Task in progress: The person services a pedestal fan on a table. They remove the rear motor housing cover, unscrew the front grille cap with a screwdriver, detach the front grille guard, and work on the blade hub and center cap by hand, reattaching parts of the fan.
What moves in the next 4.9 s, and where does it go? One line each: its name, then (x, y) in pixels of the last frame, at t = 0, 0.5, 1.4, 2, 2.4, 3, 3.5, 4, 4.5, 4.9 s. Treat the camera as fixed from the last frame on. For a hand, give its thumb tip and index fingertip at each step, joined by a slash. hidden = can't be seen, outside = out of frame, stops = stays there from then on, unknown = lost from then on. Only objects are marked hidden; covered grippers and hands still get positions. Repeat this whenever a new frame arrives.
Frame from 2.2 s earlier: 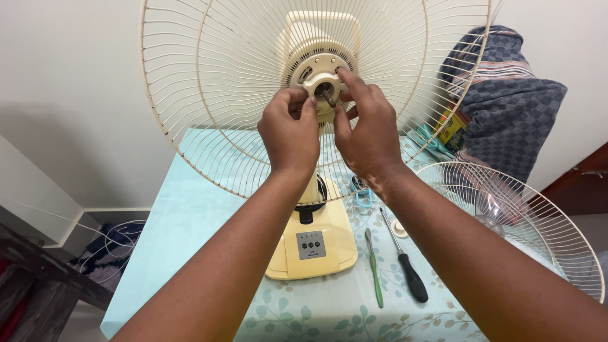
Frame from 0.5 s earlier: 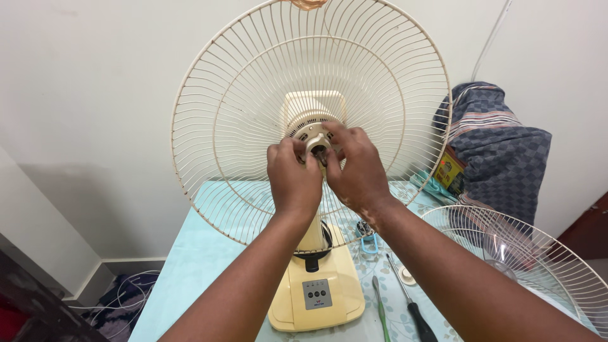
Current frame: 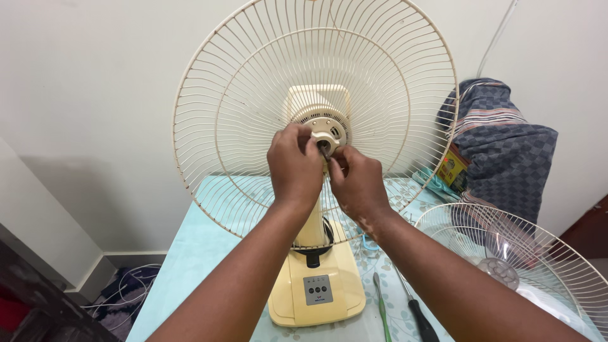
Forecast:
left hand: (310, 140)/(308, 135) (313, 147)/(310, 139) (312, 152)/(311, 147) stops
right hand: (329, 159)/(331, 154) (329, 155)/(332, 151) (331, 144)/(334, 142) (328, 148)/(332, 138) (328, 148)/(332, 143) (328, 154)/(335, 140) (324, 159)/(328, 152) (327, 150)/(330, 134) (329, 150)/(335, 142) (325, 147)/(325, 159)

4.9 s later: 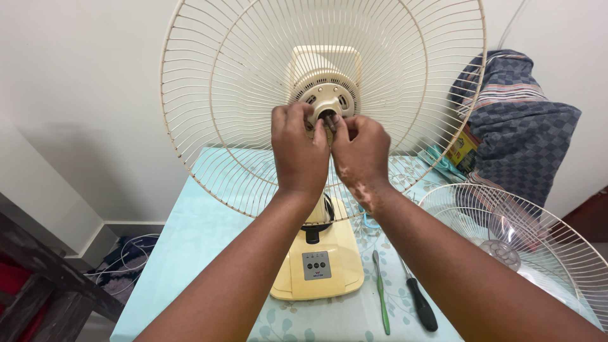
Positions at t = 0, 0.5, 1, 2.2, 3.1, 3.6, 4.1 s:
right hand: (332, 116)/(330, 131) (333, 116)/(335, 96) (333, 112)/(337, 106) (335, 118)/(337, 115) (334, 128)/(344, 117) (331, 138)/(345, 126) (324, 150)/(341, 138)

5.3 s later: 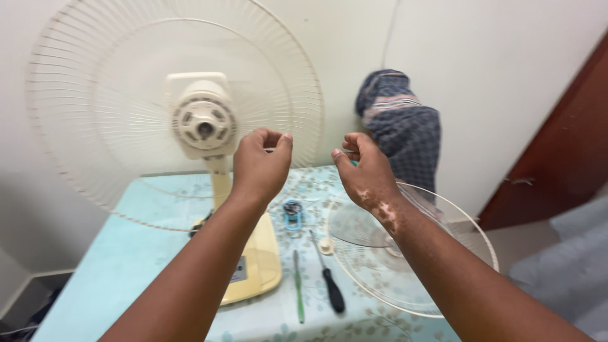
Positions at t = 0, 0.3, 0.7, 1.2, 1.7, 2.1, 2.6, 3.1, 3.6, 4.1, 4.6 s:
transparent plastic fan blade: (397, 240) (397, 240) (397, 240) (402, 240) (405, 238) (416, 224) (423, 211) (427, 204) (380, 185) (301, 170) (233, 161)
left hand: (288, 136)/(285, 143) (368, 174)/(364, 182) (396, 209)/(389, 212) (401, 226)/(389, 222) (405, 222)/(395, 222) (413, 209)/(403, 211) (411, 188)/(404, 198) (409, 178)/(403, 188) (359, 161)/(356, 178) (270, 144)/(270, 161) (189, 137)/(193, 154)
right hand: (334, 151)/(347, 137) (412, 181)/(422, 174) (455, 229)/(465, 228) (443, 255)/(455, 252) (456, 256)/(455, 250) (464, 233)/(466, 238) (484, 217)/(484, 220) (502, 209)/(503, 210) (451, 186)/(453, 184) (365, 166)/(366, 165) (291, 153)/(294, 150)

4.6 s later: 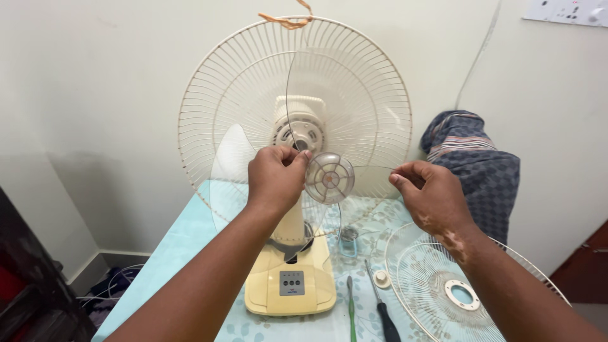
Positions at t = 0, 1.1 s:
transparent plastic fan blade: (329, 178) (300, 154)
left hand: (309, 152)/(306, 167) (277, 134)/(277, 144)
right hand: (393, 179)/(393, 177) (360, 153)/(363, 149)

